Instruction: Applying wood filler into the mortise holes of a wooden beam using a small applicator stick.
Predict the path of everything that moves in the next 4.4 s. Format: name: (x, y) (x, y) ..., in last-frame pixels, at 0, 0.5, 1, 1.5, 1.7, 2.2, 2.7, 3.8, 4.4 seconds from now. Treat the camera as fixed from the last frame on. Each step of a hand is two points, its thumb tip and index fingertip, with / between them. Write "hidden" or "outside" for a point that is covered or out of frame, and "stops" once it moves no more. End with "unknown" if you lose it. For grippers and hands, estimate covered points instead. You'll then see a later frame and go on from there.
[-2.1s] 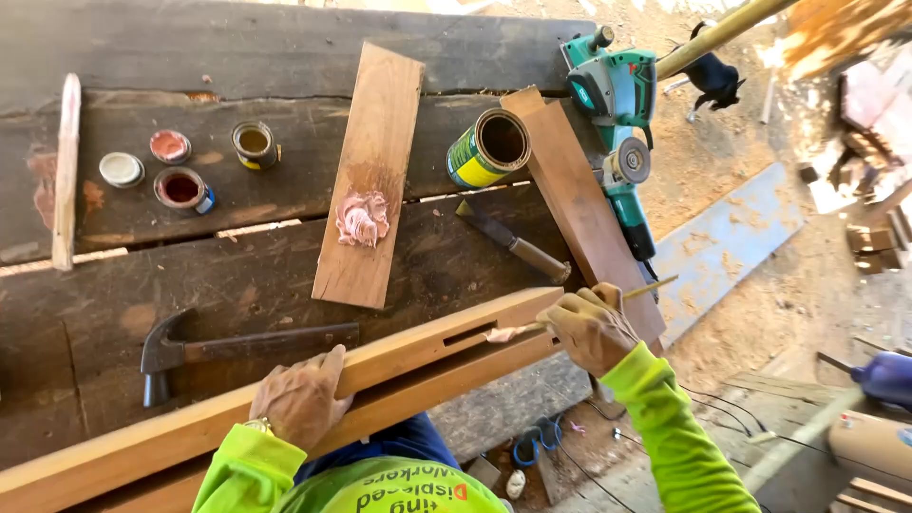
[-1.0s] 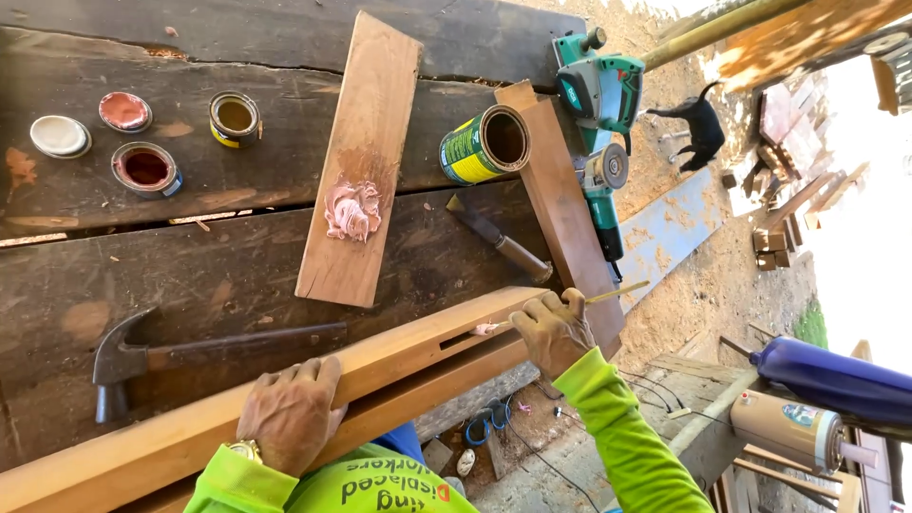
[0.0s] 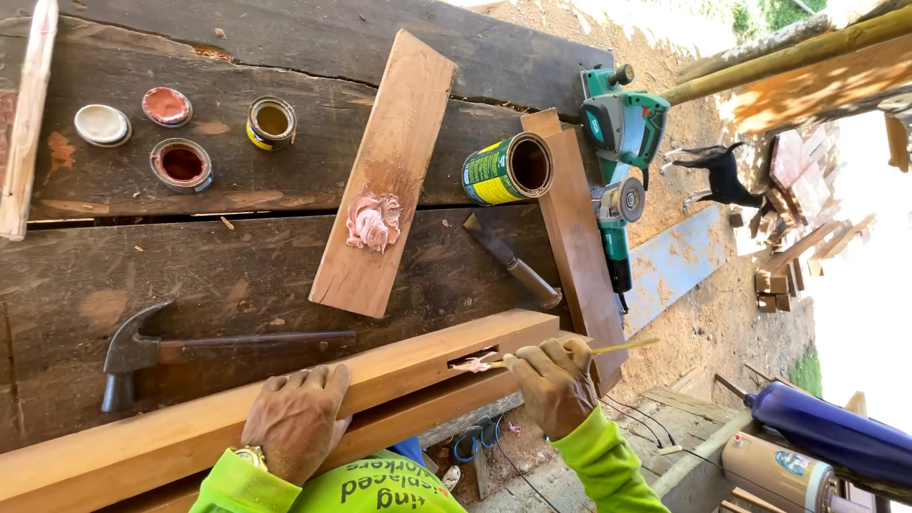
thin wooden applicator stick: (559, 355) (525, 385) (514, 373) (514, 380) (513, 386) (520, 387) (520, 390) (535, 373) (554, 375)
long wooden beam with mortise: (285, 402) (295, 391) (317, 384) (320, 384) (321, 383) (325, 384) (329, 381) (344, 376) (390, 354)
left hand: (347, 422)/(339, 372) (343, 421)/(339, 363) (338, 421)/(337, 364) (341, 421)/(337, 366) (340, 424)/(337, 365) (343, 422)/(338, 366) (344, 419)/(340, 364) (352, 410)/(344, 362) (393, 388)/(392, 339)
right hand: (515, 366)/(510, 358) (529, 392)/(532, 381) (517, 380)/(523, 371) (513, 394)/(522, 375) (512, 401)/(519, 383) (522, 401)/(528, 383) (523, 409)/(526, 390) (533, 384)/(535, 370) (560, 386)/(555, 370)

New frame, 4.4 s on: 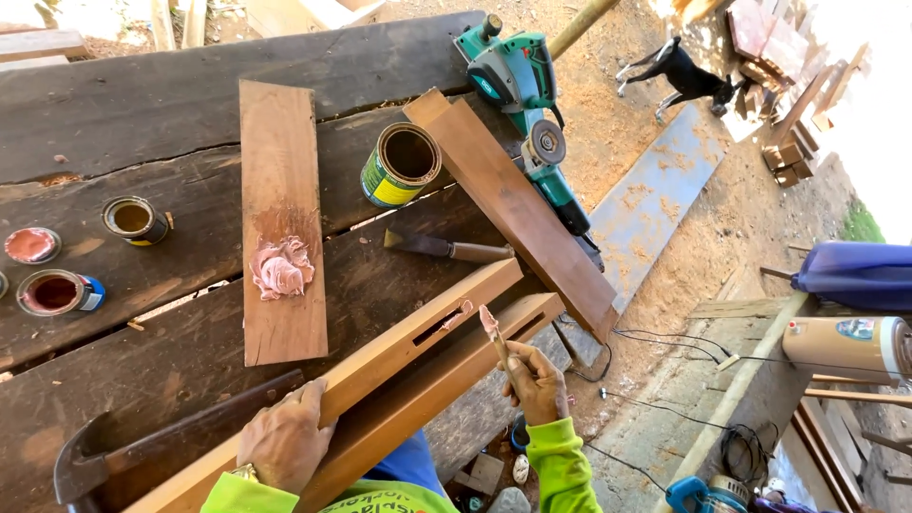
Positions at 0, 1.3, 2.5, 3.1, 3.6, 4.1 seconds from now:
thin wooden applicator stick: (503, 351) (487, 326) (481, 332) (486, 327) (475, 352) (492, 341)
right hand: (511, 360)/(504, 345) (492, 337)/(492, 318) (487, 349)/(486, 333) (493, 347)/(490, 327) (480, 367)/(476, 348) (495, 352)/(490, 338)

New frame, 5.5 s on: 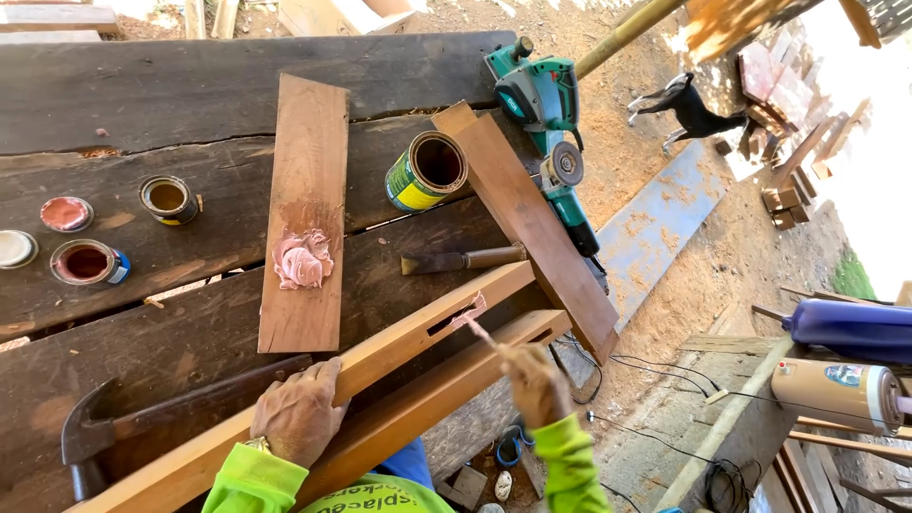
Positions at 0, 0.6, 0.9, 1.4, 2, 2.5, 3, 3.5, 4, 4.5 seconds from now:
thin wooden applicator stick: (499, 349) (547, 288) (534, 284) (520, 303) (499, 359) (474, 357) (461, 354) (466, 351) (459, 364) (469, 360)
long wooden beam with mortise: (314, 388) (287, 401) (279, 405) stops
left hand: (345, 409)/(336, 361) (332, 410)/(324, 366) (333, 409)/(324, 368) (334, 411)/(324, 371) (329, 415)/(321, 374) (329, 413)/(319, 376) (326, 403)/(310, 379) stops
right hand: (507, 362)/(501, 351) (510, 299)/(500, 301) (493, 303)/(488, 303) (479, 318)/(471, 316) (488, 354)/(485, 345) (480, 368)/(481, 354) (462, 362)/(461, 351) (471, 363)/(471, 349) (463, 378)/(463, 363) (474, 374)/(474, 360)

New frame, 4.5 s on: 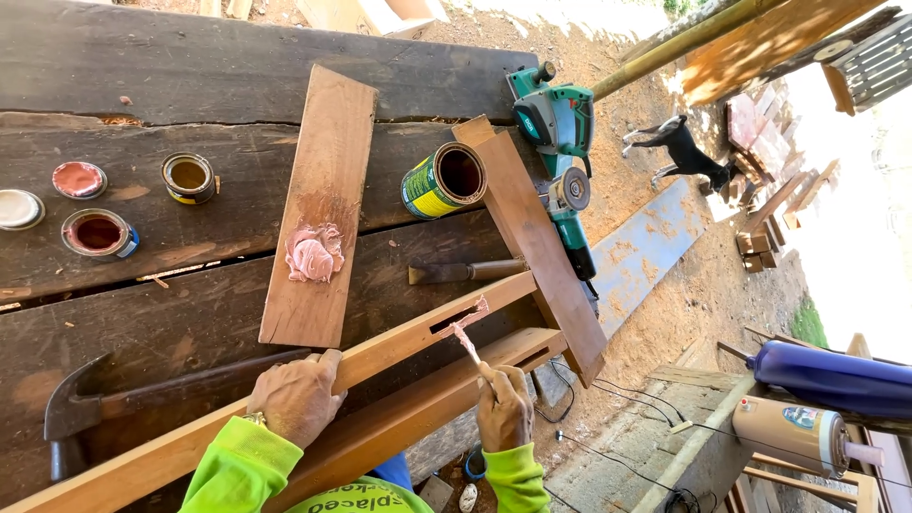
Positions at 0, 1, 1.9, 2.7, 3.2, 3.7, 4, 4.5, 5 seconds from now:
thin wooden applicator stick: (480, 366) (487, 388) (504, 381) (519, 368) (524, 341) (534, 333) (551, 320) (559, 305) (554, 306)
long wooden beam with mortise: (292, 390) (291, 389) (295, 386) (314, 377) (316, 379) (314, 390) (332, 413) (334, 443) (357, 457)
left hand: (341, 396)/(326, 367) (341, 394)/(328, 367) (342, 394)/(332, 367) (346, 398)/(339, 363) (349, 400)/(344, 359) (354, 407)/(343, 364) (354, 422)/(337, 379) (333, 455)/(260, 480) (372, 410)/(292, 485)
right hand: (484, 380)/(485, 367) (474, 381)/(478, 374) (489, 373)/(495, 366) (506, 363)/(512, 356) (529, 351)/(529, 342) (543, 343)/(537, 334) (560, 330)/(554, 320) (576, 314)/(565, 308) (567, 302)/(555, 299)

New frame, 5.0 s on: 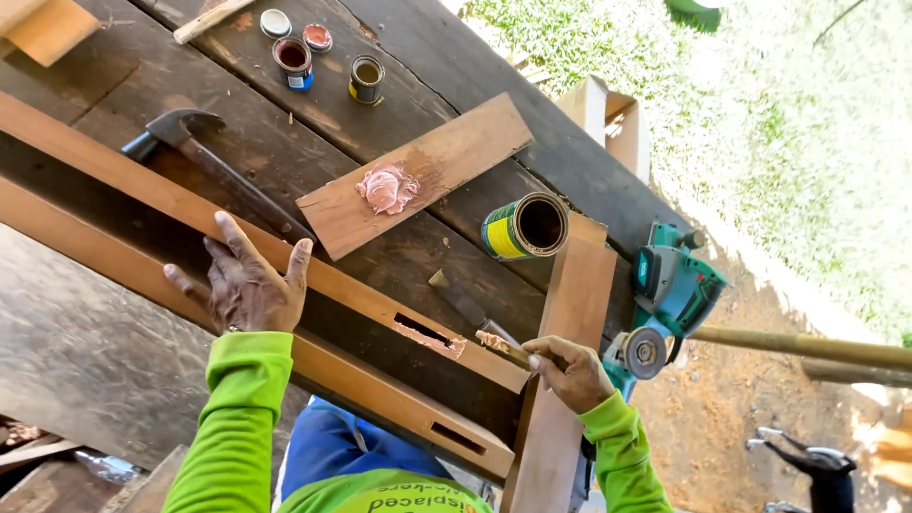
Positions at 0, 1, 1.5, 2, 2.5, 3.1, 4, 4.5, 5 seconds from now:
thin wooden applicator stick: (520, 353) (421, 309) (424, 305) (443, 299) (477, 301) (475, 282) (503, 296) (516, 303) (509, 301)
long wooden beam with mortise: (264, 248) (250, 273) stops
left hand: (309, 244)/(213, 212) (289, 242)/(165, 213) stops
right hand: (535, 360)/(526, 349) (437, 311)/(419, 305) (435, 314)/(420, 306) (452, 310)/(437, 302) (472, 308)/(459, 301) (458, 293)/(442, 290) (485, 308)/(472, 305) (500, 314)/(488, 310) (493, 315)/(483, 308)

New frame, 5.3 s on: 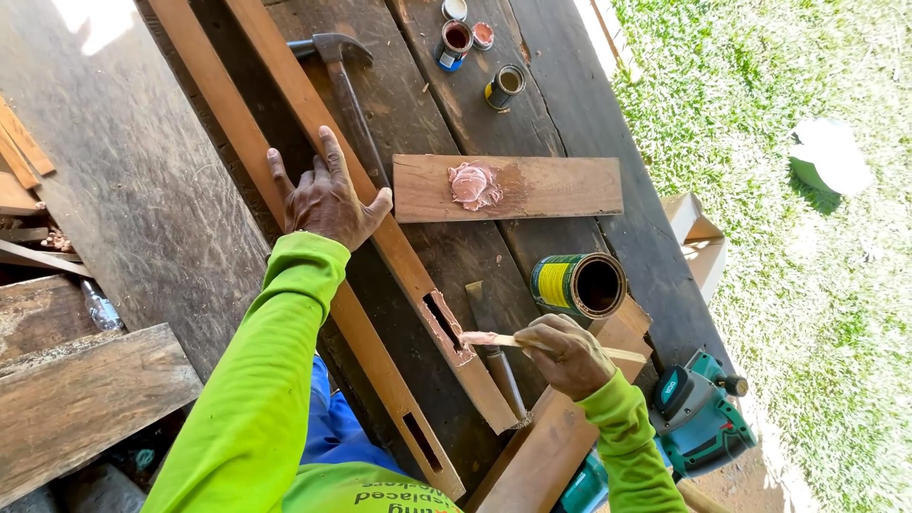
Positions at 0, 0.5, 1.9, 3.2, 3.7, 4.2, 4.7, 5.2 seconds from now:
thin wooden applicator stick: (550, 346) (499, 305) (553, 352) (542, 395) (529, 378) (512, 371) (489, 358) (488, 354)
left hand: (387, 198)/(318, 127) (387, 203)/(317, 133) (389, 209)/(323, 140) (390, 204)/(321, 136) (392, 204)/(330, 135) (401, 199)/(344, 131) (391, 201)/(386, 135) (380, 233)/(408, 184)
right hand: (527, 349)/(520, 338) (497, 310)/(488, 300) (529, 356)/(523, 350) (530, 396)/(520, 385) (524, 377)/(513, 363) (506, 381)/(509, 358) (478, 360)/(481, 347) (463, 324)/(468, 330)

